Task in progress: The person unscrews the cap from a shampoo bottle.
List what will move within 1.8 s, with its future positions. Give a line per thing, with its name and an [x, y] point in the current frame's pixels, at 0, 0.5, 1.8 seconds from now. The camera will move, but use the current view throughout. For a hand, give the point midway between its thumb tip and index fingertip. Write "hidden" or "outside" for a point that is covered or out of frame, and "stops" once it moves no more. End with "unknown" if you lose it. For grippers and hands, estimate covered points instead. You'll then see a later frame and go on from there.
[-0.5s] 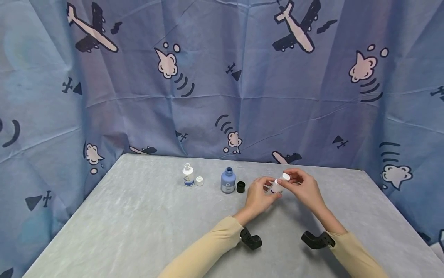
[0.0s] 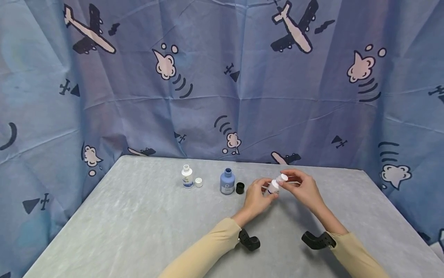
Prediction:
white bottle cap: [283, 178] [283, 179] [290, 186]
right hand: [287, 177] [289, 178] [294, 186]

